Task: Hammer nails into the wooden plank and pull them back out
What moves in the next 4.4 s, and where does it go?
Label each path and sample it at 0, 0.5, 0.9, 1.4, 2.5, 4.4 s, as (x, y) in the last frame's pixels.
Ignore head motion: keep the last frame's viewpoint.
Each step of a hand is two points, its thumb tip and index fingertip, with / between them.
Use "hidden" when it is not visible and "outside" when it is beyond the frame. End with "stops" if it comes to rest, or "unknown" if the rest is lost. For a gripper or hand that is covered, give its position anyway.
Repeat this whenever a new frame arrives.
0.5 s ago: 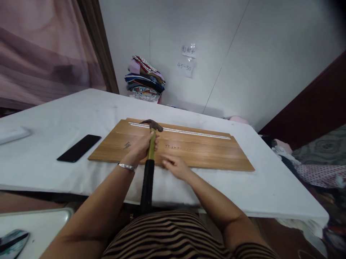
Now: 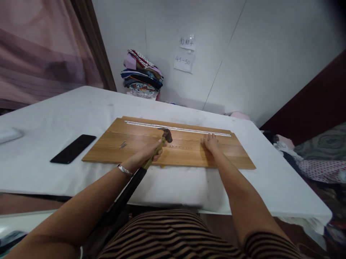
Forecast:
claw hammer with black grip: (142, 171) (150, 171) stops
left hand: (164, 137)/(166, 146) (170, 142)/(170, 149) stops

